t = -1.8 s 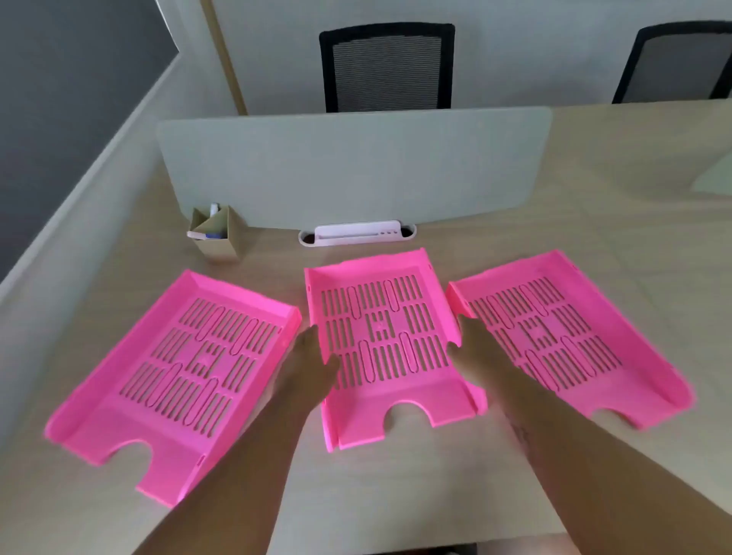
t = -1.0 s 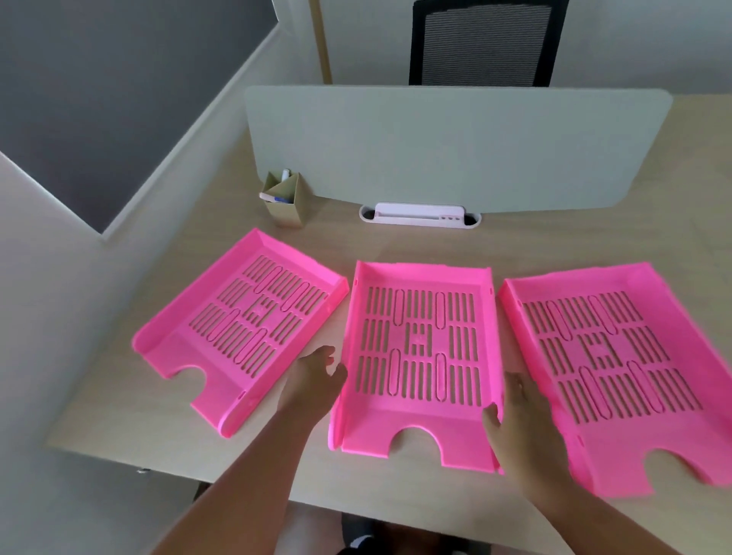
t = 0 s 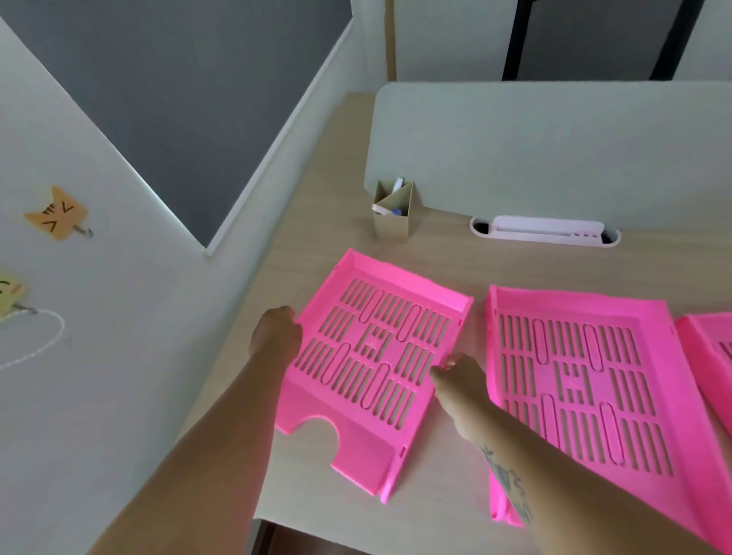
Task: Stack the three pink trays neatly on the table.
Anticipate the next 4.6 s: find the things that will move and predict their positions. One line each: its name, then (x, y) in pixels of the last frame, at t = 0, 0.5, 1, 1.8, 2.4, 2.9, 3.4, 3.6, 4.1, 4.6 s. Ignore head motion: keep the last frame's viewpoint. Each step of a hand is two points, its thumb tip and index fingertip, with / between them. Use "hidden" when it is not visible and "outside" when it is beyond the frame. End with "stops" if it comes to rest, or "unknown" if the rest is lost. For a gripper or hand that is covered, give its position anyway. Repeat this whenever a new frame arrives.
pink plastic letter tray: (581, 400) (581, 400) (581, 400) (581, 400) (564, 390) (552, 375) stops
pink plastic letter tray: (366, 357) (411, 343) (608, 387) (592, 386) (576, 366) (561, 352) stops
pink plastic letter tray: (715, 366) (715, 366) (715, 366) (715, 366) (715, 366) (715, 366) (715, 366) (715, 366) (688, 401) (687, 321)
left hand: (288, 324)/(295, 318) (314, 324)/(316, 325) (512, 367)/(516, 377) (506, 366)/(500, 369) (490, 372)/(500, 399) (475, 370)/(491, 404) (553, 312)/(518, 291) (703, 342)/(664, 309) outside outside
right hand: (437, 374)/(436, 371) (511, 330)/(509, 335) outside/(727, 386) outside/(730, 367) outside/(692, 400) (711, 410)/(680, 441) outside outside outside outside

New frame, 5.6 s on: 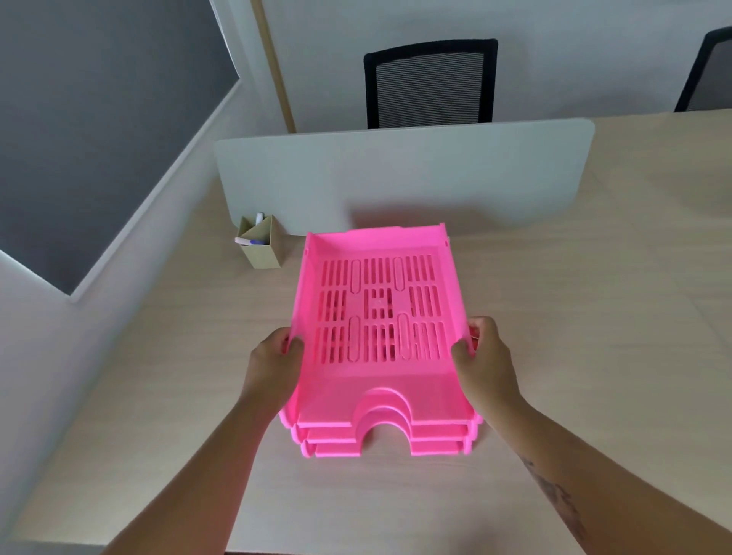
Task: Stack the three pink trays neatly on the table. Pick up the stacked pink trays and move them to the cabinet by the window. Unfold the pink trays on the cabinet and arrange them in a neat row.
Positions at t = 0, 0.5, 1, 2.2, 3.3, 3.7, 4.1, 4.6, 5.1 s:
pink plastic letter tray: (383, 366) (383, 366) (382, 362) (392, 346) hidden hidden hidden hidden hidden
pink plastic letter tray: (382, 346) (382, 346) (381, 339) (387, 303) hidden hidden hidden hidden hidden
pink plastic letter tray: (380, 318) (378, 315) (377, 316) (385, 248) hidden hidden hidden hidden hidden
left hand: (293, 339)/(307, 351) (309, 328)/(329, 338) (291, 355)/(326, 360) (283, 303)/(301, 312) unknown
right hand: (459, 339)/(459, 330) (466, 321)/(449, 326) (455, 336)/(440, 344) (483, 286)/(469, 275) unknown

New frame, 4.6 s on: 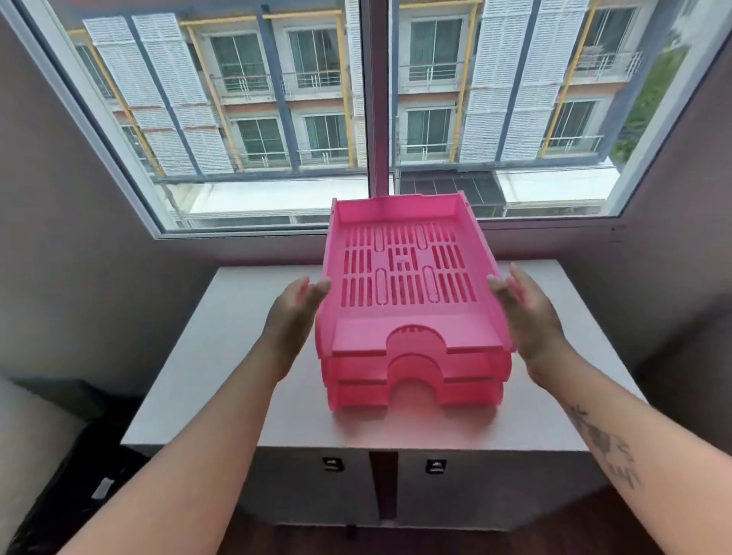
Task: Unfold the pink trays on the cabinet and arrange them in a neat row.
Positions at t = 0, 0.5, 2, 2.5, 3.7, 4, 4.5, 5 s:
pink plastic letter tray: (409, 343) (409, 343) (409, 343) (409, 343) (398, 325) (381, 325) (377, 321) (374, 312)
pink plastic letter tray: (407, 311) (407, 311) (407, 311) (405, 299) (542, 322) (521, 322) (519, 314) (509, 308)
pink plastic letter tray: (404, 272) (325, 255) (241, 339) stops
left hand: (333, 274)/(322, 283) (233, 289)/(251, 287) (253, 276)/(241, 263) (329, 314)/(333, 322) (457, 374)/(435, 345) (434, 373)/(412, 342) (426, 365)/(409, 335) (431, 353)/(405, 328)
right hand: (486, 273)/(509, 265) (411, 274)/(397, 269) (347, 261)/(348, 241) (489, 301)/(484, 298) (656, 326)/(643, 307) (603, 335)/(605, 310) (509, 369)/(503, 340) (498, 357)/(495, 329)

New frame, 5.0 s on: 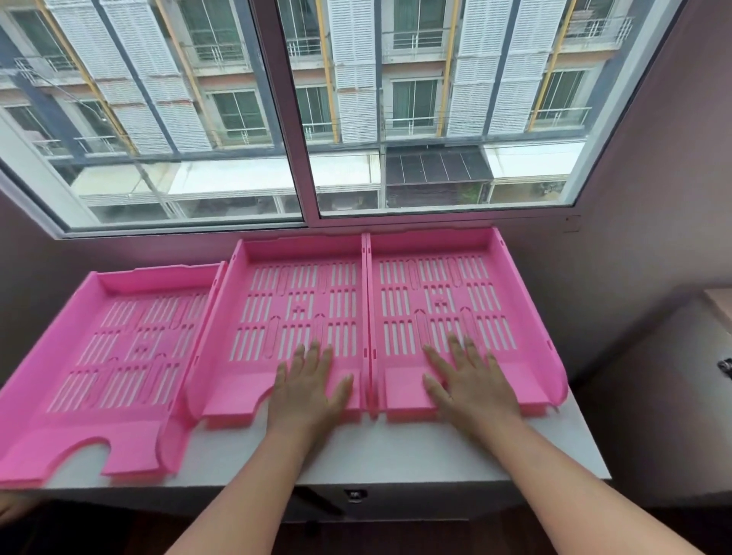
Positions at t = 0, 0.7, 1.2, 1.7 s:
pink plastic letter tray: (134, 359) (134, 359) (134, 359) (125, 343)
left hand: (350, 371)/(329, 339) (398, 379)/(367, 334) (211, 374)/(196, 346) (181, 384)/(194, 358)
right hand: (424, 374)/(427, 339) (453, 373)/(456, 339) (296, 365)/(305, 321) (262, 395)/(288, 350)

